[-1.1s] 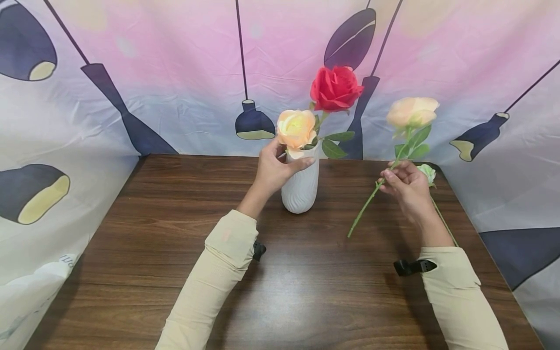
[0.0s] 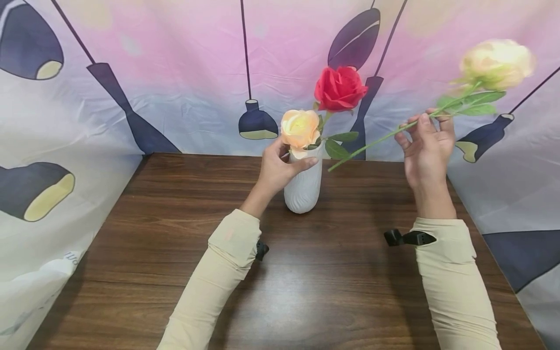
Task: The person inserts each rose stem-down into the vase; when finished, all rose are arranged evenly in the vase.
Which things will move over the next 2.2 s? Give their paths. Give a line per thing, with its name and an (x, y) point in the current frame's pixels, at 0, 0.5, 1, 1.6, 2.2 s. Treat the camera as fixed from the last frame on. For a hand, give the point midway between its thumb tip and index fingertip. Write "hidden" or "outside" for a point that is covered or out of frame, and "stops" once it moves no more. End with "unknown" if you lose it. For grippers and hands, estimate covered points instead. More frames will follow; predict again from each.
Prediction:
peach rose with leafy stem: (495, 68) (537, 54) (539, 43) (500, 29) (413, 48)
right hand: (420, 111) (434, 97) (428, 92) (390, 87) (332, 114)

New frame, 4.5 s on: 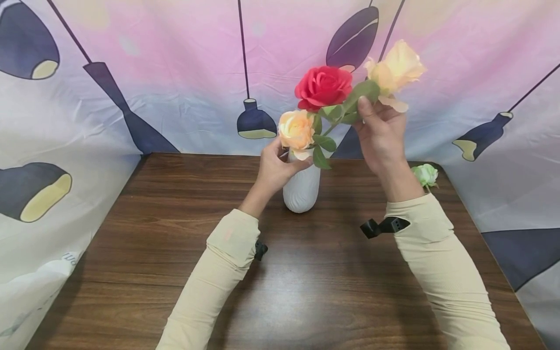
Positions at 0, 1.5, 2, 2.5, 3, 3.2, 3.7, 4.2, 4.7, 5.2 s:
peach rose with leafy stem: (395, 71) (349, 108) (350, 103) stops
right hand: (356, 91) (318, 128) (330, 142) (349, 158) (382, 180) (395, 185) (429, 199) (436, 206) (434, 210) (432, 209)

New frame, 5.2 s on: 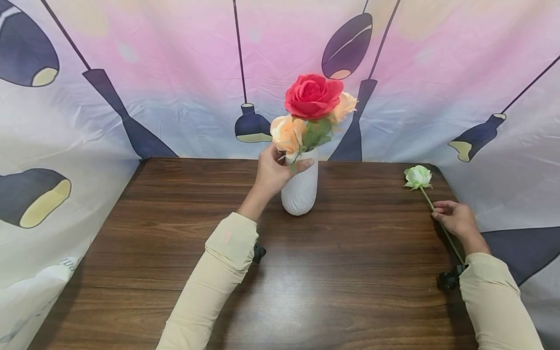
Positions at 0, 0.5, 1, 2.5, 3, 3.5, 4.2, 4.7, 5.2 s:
pale green rose: (418, 178) (409, 173) (408, 158) (433, 121) (436, 113) (479, 102) (527, 52) (524, 37) (478, 34)
right hand: (429, 210) (421, 205) (409, 196) (399, 165) (399, 148) (414, 130) (433, 84) (424, 78) (387, 83)

